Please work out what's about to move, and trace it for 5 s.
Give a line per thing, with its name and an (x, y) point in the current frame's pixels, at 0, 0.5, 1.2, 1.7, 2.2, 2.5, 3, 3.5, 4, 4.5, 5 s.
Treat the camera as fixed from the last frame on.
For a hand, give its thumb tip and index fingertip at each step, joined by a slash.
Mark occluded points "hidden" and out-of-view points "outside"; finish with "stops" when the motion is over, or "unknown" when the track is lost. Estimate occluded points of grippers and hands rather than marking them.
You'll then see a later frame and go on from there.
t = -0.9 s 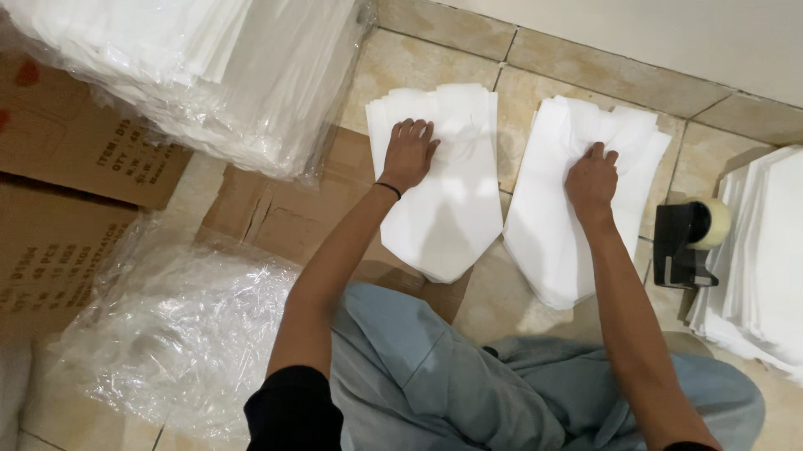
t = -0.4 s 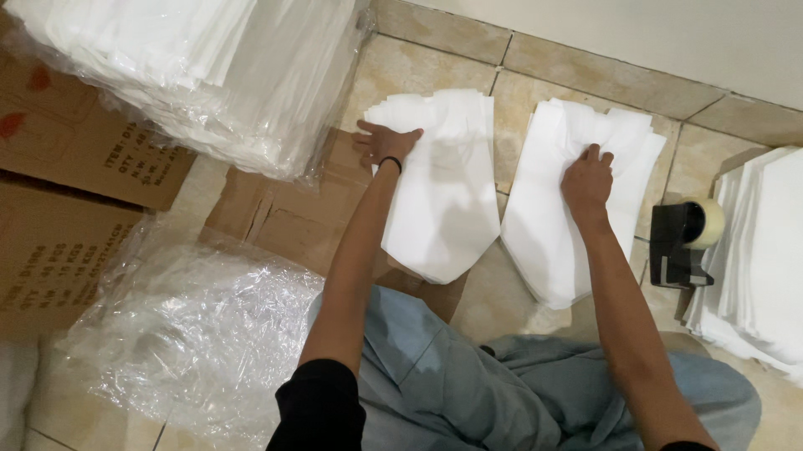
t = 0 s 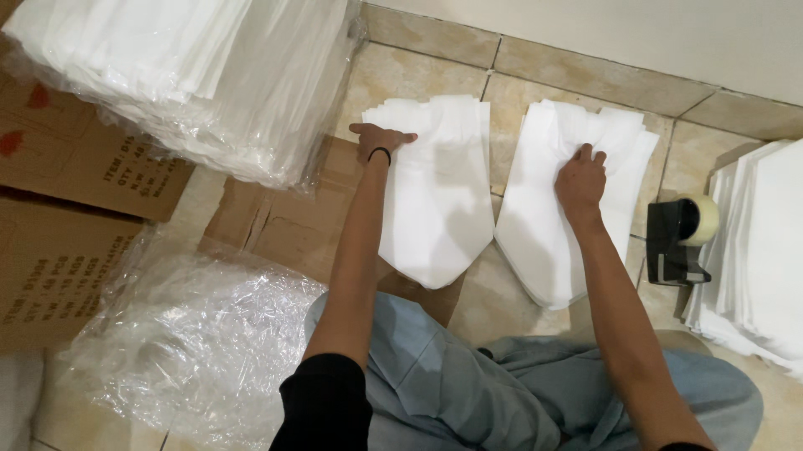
stack of white fabric bags: (434, 187) (438, 187) (667, 109) (589, 167) (580, 164) (569, 153) (576, 157) (578, 159) (580, 158) (572, 160) (568, 161)
left hand: (413, 141)/(367, 133) (421, 132)/(386, 122) (591, 100)/(589, 104) (538, 202)/(529, 194) (525, 207)/(515, 196) (518, 193)/(509, 182) (521, 197)/(513, 182) (521, 197)/(514, 184) (517, 194)/(514, 176) (511, 196)/(497, 179) (498, 188)/(493, 183)
right hand: (570, 170)/(584, 160) (570, 170)/(582, 159) (571, 171)/(580, 153) (549, 206)/(568, 180) (544, 286)/(561, 246) (600, 295)/(610, 284) (579, 226)/(566, 214) (559, 240)/(565, 234) (595, 259)/(651, 248) (585, 253)/(615, 237) (643, 233)/(600, 233)

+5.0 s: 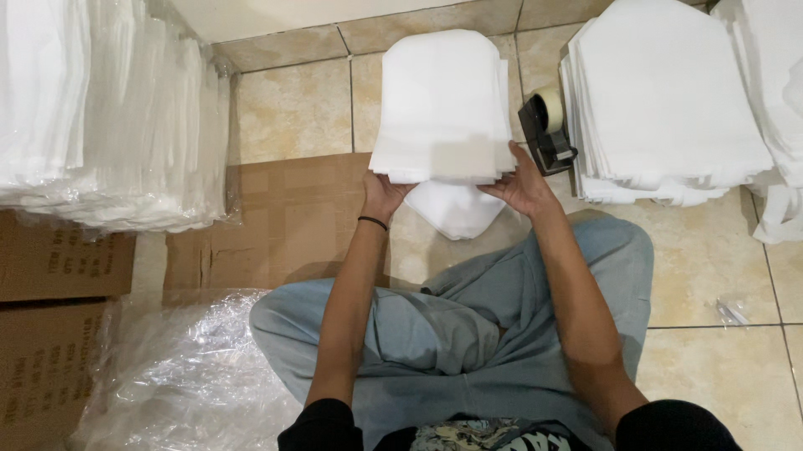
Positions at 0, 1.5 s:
stack of white fabric bags: (443, 108) (454, 128)
left hand: (395, 156)/(395, 153) (409, 212)/(399, 161)
right hand: (513, 142)/(494, 158) (493, 209)/(518, 149)

